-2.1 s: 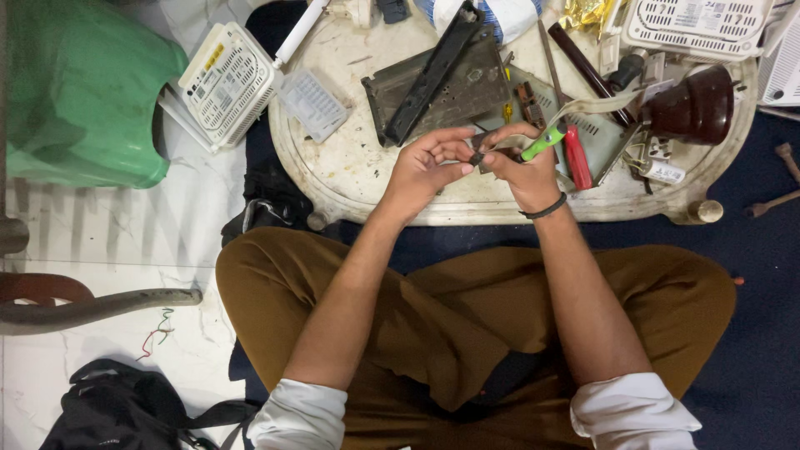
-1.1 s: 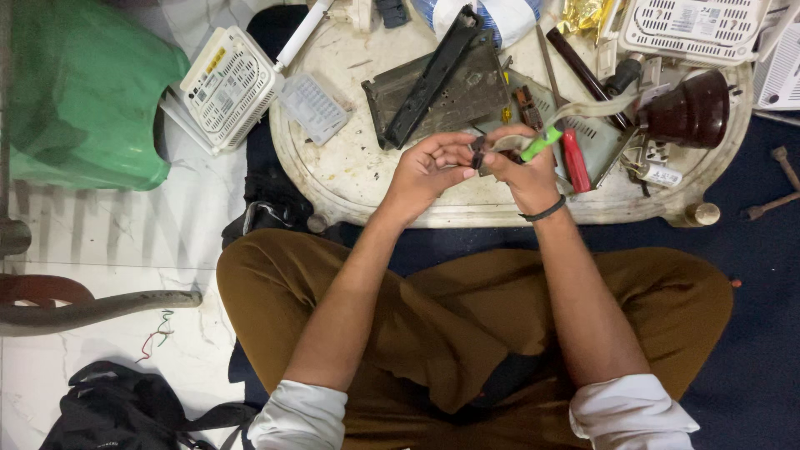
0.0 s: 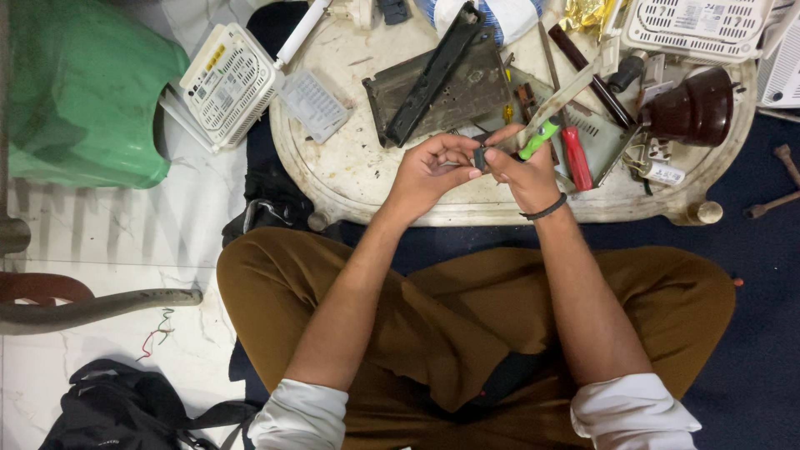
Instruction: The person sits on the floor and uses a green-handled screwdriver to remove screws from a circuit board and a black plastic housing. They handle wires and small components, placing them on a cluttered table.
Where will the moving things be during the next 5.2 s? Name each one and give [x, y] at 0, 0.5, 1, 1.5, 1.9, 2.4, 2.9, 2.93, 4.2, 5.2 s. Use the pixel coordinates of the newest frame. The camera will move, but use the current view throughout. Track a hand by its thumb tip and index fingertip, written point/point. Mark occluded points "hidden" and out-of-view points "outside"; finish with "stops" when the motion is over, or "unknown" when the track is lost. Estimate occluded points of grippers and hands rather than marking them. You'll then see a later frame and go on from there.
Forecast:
green-handled screwdriver: [535, 143] [527, 153] [515, 180] [521, 176] [525, 164] [528, 153] [529, 147] [528, 148] [499, 132] [504, 131]
flat white ribbon cable with black connector: [550, 106] [566, 121] [554, 167] [557, 159] [560, 141] [561, 117] [563, 111] [563, 111] [541, 110] [541, 110]
left hand: [475, 175]/[476, 148] [468, 165]/[466, 134] [460, 158]/[461, 137] [461, 157]/[458, 141] [466, 159]/[463, 143] [468, 169]/[468, 152] [466, 166]/[468, 150] [466, 166]/[468, 150] [456, 149]/[458, 131] [437, 135]/[452, 141]

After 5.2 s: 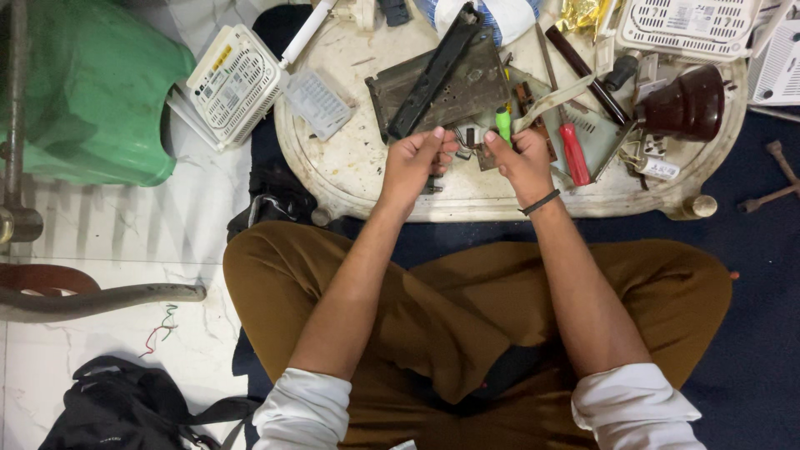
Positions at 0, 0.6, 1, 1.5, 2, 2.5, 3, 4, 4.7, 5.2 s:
green-handled screwdriver: [504, 127] [499, 130] [470, 165] [469, 169] [495, 137] [539, 133] [503, 163] [510, 158] stops
flat white ribbon cable with black connector: [540, 106] [537, 107] [500, 114] [475, 117] [481, 112] stops
left hand: [439, 131]/[454, 138] [453, 145]/[452, 143] [437, 129]/[446, 126] [458, 144]/[467, 145] [452, 159]/[458, 145] [453, 166]/[451, 153] [446, 160]/[448, 145] stops
right hand: [489, 135]/[490, 146] [486, 139]/[487, 150] [459, 174]/[466, 161] [455, 178]/[471, 177] [478, 140]/[480, 154] [525, 123]/[490, 134] [469, 154]/[474, 148] [478, 142]/[483, 140] [473, 149]/[477, 145] [479, 145]/[483, 143]

